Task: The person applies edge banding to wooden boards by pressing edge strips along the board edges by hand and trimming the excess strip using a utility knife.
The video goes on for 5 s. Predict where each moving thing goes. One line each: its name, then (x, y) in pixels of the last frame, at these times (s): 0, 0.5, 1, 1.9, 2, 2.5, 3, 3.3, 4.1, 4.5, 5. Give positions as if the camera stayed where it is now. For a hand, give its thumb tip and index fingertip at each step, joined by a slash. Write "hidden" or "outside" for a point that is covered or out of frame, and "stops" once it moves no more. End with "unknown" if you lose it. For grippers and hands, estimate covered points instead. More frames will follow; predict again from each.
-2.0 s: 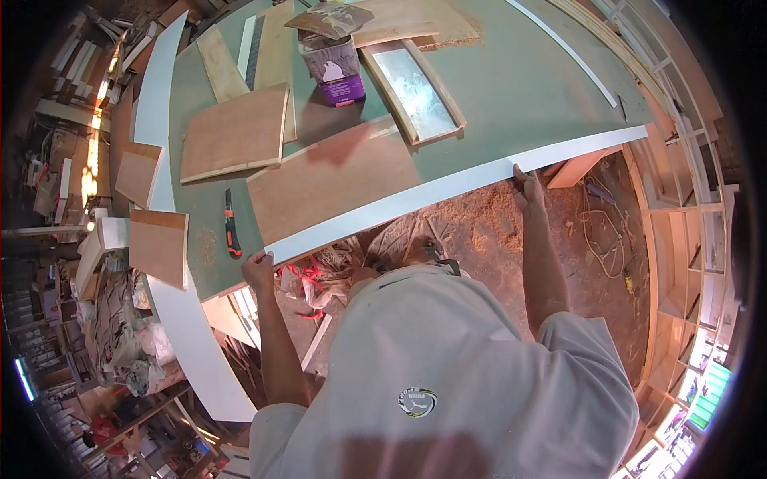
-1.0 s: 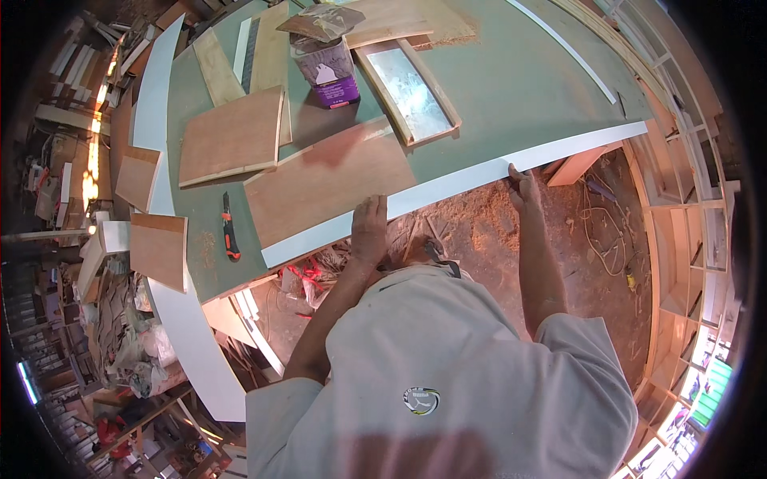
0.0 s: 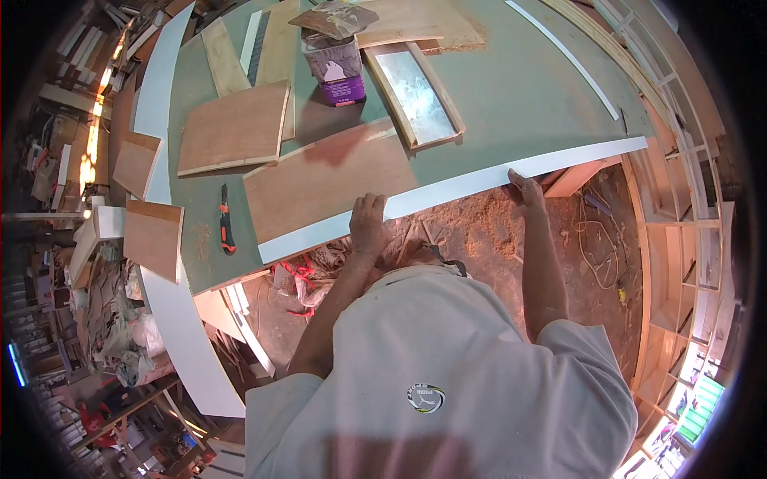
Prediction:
long white edge banding strip: (458, 187) (444, 191) (446, 190) (447, 190) (449, 191) (441, 192) (453, 189) (458, 184) (451, 190) stops
left hand: (395, 221)/(385, 199) (398, 221)/(387, 201) (279, 246)/(260, 242) (275, 254)/(260, 246) (281, 255)/(261, 239) (286, 258)/(272, 237) (285, 258)/(271, 239) (287, 259)/(271, 238) (319, 196)/(286, 192) (324, 194)/(295, 189) (297, 202)/(271, 199)
right hand: (513, 167)/(510, 167) (453, 194)/(458, 168) (418, 212)/(401, 192) (418, 210)/(402, 190) (420, 215)/(402, 191) (351, 233)/(338, 215) (384, 229)/(367, 205) (429, 208)/(411, 185) (390, 204)/(387, 181) (358, 205)/(357, 175) (343, 198)/(341, 167)

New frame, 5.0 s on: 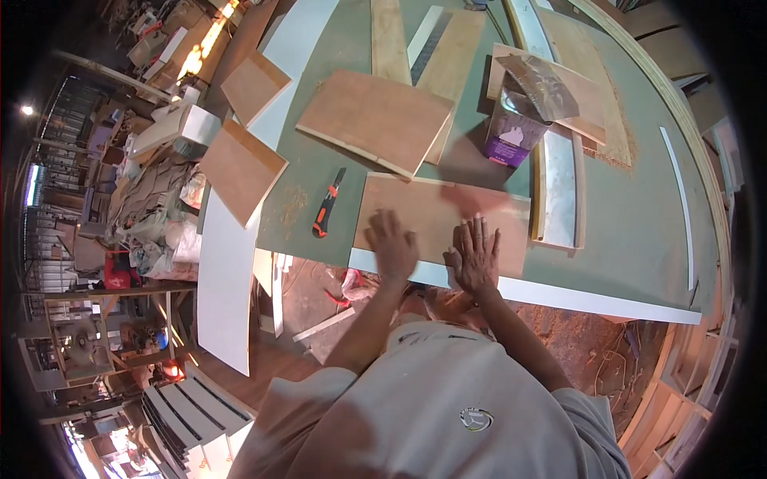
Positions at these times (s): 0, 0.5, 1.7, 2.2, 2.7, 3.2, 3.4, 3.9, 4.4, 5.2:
brown plywood panel: (441, 225) (441, 225) (441, 225) (441, 225) (441, 225) (441, 225) (445, 229) (452, 222) (423, 270) (460, 310)
long white edge banding strip: (539, 295) (539, 295) (539, 295) (539, 295) (577, 305) (543, 294) (543, 299) (562, 271) (571, 299) (601, 309)
left hand: (409, 230)/(386, 211) (382, 235)/(356, 214) (379, 228)/(360, 209) (369, 228)/(353, 209) (386, 239)/(368, 213) (409, 280)/(424, 256) (411, 278)/(426, 259) (424, 229)/(431, 214) (401, 233)/(396, 219) (430, 241)/(419, 243)
right hand: (453, 251)/(466, 222) (449, 256)/(477, 230) (446, 242)/(474, 224) (421, 241)/(445, 218) (515, 286)/(540, 294) (501, 279)/(495, 282) (512, 283)/(506, 286) (556, 274)/(552, 267) (499, 283)/(499, 275) (516, 293)/(512, 302)

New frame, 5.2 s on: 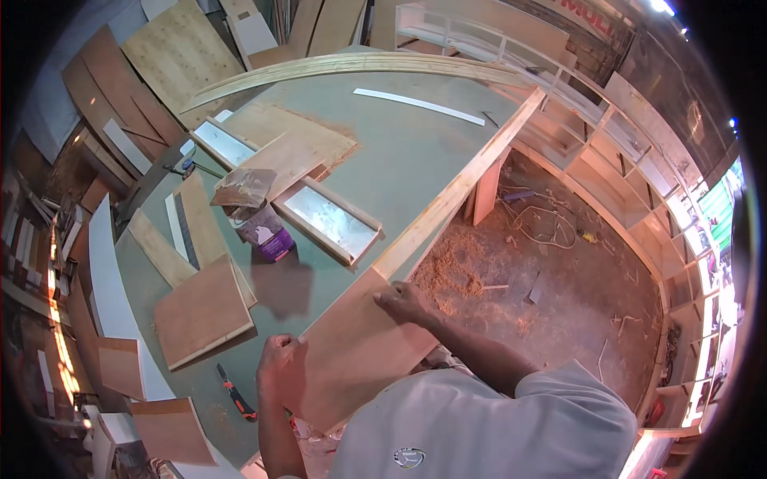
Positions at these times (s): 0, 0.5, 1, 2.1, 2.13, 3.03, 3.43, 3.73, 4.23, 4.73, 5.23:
brown plywood panel: (360, 350) (430, 275) (425, 227) (461, 270) stops
long white edge banding strip: (422, 228) (453, 171) (445, 149) (459, 157) (459, 157) (459, 157) hidden hidden hidden hidden hidden
left hand: (299, 342)/(299, 351) (305, 343)/(306, 351) (459, 411)/(458, 414) (468, 432)/(472, 436) (469, 435)/(473, 437) (538, 393)/(543, 388) (539, 406)/(541, 403) (541, 408)/(543, 410) (533, 421)/(549, 419) (533, 429)/(549, 424) (536, 422)/(547, 421)
right hand: (375, 299)/(384, 304) (448, 189)/(450, 202) (434, 156)/(427, 165) (462, 314)/(451, 310) (462, 316)/(452, 312) (477, 336)/(473, 334) (484, 384)/(476, 384) (478, 424)/(468, 427) (460, 455)/(446, 462) (443, 458)/(430, 477) (458, 464)/(456, 468)

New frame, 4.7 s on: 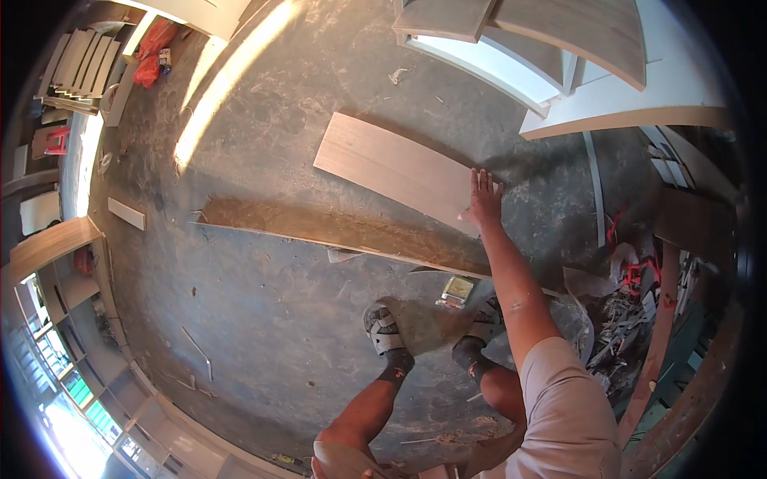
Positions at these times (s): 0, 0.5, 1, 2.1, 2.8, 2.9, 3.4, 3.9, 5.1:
long pale wood-grain board: (401, 171) (411, 217) outside hidden (667, 456) (669, 452) (667, 449) (671, 445) outside
left hand: (382, 469)/(324, 452) (373, 467)/(322, 440) (481, 475)/(466, 424) unknown
right hand: (460, 218)/(475, 168) (470, 261)/(473, 249) outside outside outside outside outside outside outside/(636, 476)

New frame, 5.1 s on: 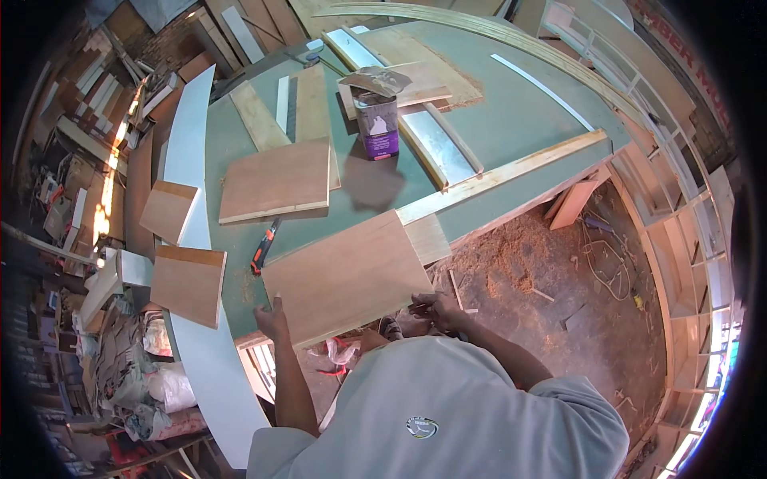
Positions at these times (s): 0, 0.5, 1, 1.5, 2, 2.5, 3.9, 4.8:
orange and black utility knife: (265, 247) (265, 247) (264, 243) (235, 255) (453, 271) (477, 286) (456, 247) (416, 231)
left hand: (278, 295)/(269, 309) (277, 300)/(266, 310) (268, 254)/(261, 250) (248, 259)/(237, 261) (447, 289)/(442, 275) (367, 199)/(358, 202) (391, 211)/(378, 220) (368, 201)/(358, 203)
right hand: (415, 294)/(411, 301) (424, 287)/(420, 298) (470, 279)/(458, 287) (493, 302)/(486, 307) (445, 267)/(443, 270) (477, 282)/(465, 280) (442, 256)/(447, 256) (415, 239)/(423, 242)

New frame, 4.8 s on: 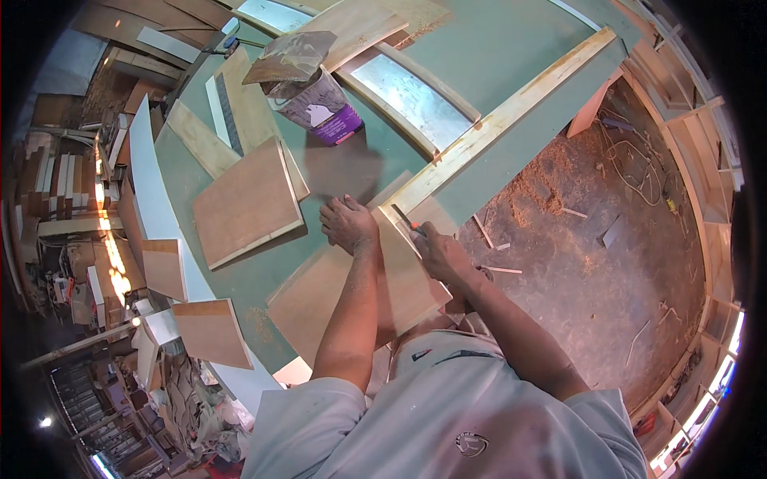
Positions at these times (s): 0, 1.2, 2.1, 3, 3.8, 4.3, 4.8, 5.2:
orange and black utility knife: (413, 226) (395, 226) (407, 244) (398, 229) (396, 230) (411, 240) (393, 225) (405, 238)
right hand: (415, 238)/(426, 233) (398, 239)/(405, 233) (417, 260)/(421, 253) (401, 237)/(409, 235) (404, 245)/(408, 239) (416, 250)/(424, 246) (397, 237)/(405, 232) (412, 251)/(417, 245)

